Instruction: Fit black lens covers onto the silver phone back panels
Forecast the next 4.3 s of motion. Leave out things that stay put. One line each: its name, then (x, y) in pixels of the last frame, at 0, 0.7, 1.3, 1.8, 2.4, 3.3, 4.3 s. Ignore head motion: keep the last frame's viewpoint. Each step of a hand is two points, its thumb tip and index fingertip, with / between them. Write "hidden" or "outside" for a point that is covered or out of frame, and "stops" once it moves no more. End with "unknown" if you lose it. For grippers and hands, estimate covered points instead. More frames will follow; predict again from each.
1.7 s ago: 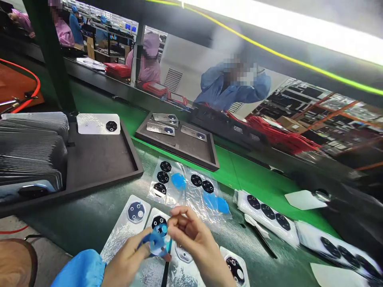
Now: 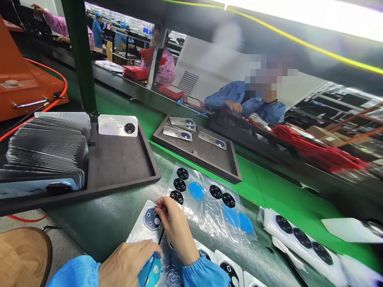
bunch of blue protective films: (150, 271) (150, 271) (151, 271) (151, 271) (151, 271) (146, 250) (250, 223)
round blue protective film: (153, 218) (151, 217) (152, 219) (152, 217) (156, 215) (184, 245) (231, 210)
left hand: (151, 262)/(158, 264) (149, 262)/(159, 261) (152, 259)/(160, 263) (152, 261)/(159, 264) (152, 261)/(160, 265) (153, 249)/(162, 253) (267, 232)/(256, 214)
right hand: (160, 208)/(157, 208) (159, 216)/(153, 216) (158, 207)/(153, 204) (157, 216)/(151, 209) (163, 221)/(150, 213) (196, 232)/(194, 219) (234, 203)/(233, 202)

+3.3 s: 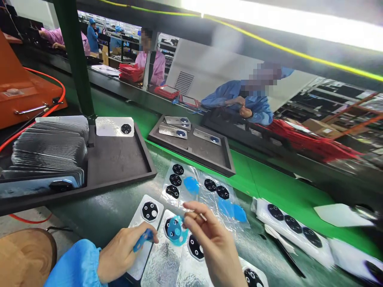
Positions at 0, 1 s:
bunch of blue protective films: (144, 239) (237, 209)
round blue protective film: (176, 230) (224, 201)
left hand: (150, 237)/(158, 241) (252, 215)/(244, 201)
right hand: (186, 218)/(186, 207) (227, 195)/(227, 194)

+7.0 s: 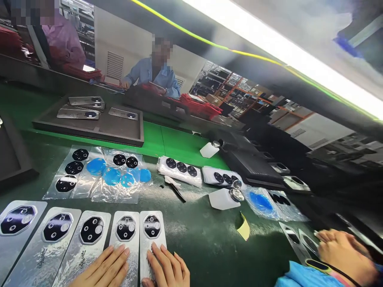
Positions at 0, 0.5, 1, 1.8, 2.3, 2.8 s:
white wiping cloth: (172, 183) (167, 179) (169, 227) (151, 232) (147, 242) (141, 232)
black tweezers: (177, 192) (170, 184) (173, 243) (164, 246) (166, 245) (149, 255)

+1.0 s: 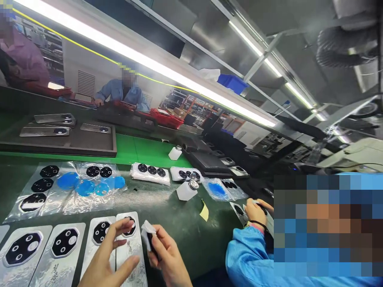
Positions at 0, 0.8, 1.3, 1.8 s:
white wiping cloth: (148, 231) (131, 240) (127, 251) (121, 242)
black tweezers: (152, 246) (145, 251) (147, 250) (131, 265)
right hand: (152, 233)/(145, 235) (140, 258)/(136, 246) (148, 253)/(139, 245) (130, 271)/(129, 251)

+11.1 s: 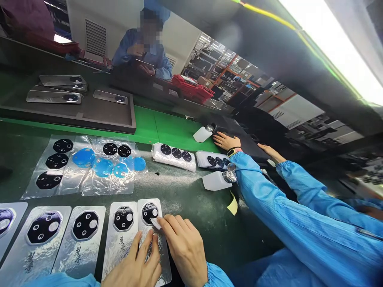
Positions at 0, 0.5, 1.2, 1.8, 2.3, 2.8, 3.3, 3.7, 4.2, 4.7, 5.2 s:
white wiping cloth: (156, 222) (156, 221) (156, 222) (156, 221) (153, 216) (149, 216) (150, 216) (150, 217) (149, 216) (152, 218) (127, 230)
left hand: (159, 268)/(154, 256) (162, 283)/(154, 257) outside/(155, 256) outside/(154, 257) (161, 277)/(154, 258) (160, 277)/(155, 257) (162, 279)/(155, 257) (161, 276)/(155, 256) (162, 284)/(155, 257) outside/(156, 254) outside/(136, 268)
right hand: (166, 224)/(158, 219) (165, 225)/(158, 219) (165, 226)/(158, 218) (165, 225)/(152, 224) (162, 218)/(148, 218) (160, 218)/(151, 213) (159, 219)/(152, 215) (159, 219)/(152, 213) (157, 220)/(151, 215) (162, 221)/(153, 219) (134, 231)/(129, 229)

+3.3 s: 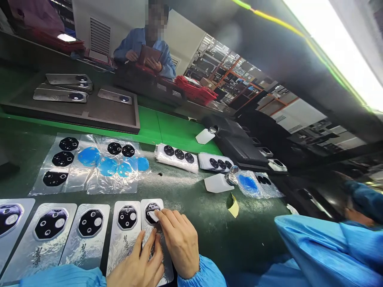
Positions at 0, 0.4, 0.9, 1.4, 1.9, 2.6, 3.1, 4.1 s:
white wiping cloth: (154, 215) (154, 216) (153, 215) (156, 218) (131, 229) stops
left hand: (164, 278)/(157, 256) (164, 275)/(158, 255) (164, 283)/(158, 256) outside/(159, 254) outside/(139, 266) (134, 283)/(138, 258) (134, 286)/(139, 265) outside/(137, 269)
right hand: (163, 219)/(156, 214) (163, 219)/(156, 213) (162, 220)/(155, 214) (166, 221)/(157, 219) (139, 229)/(133, 228) (142, 232)/(134, 223) stops

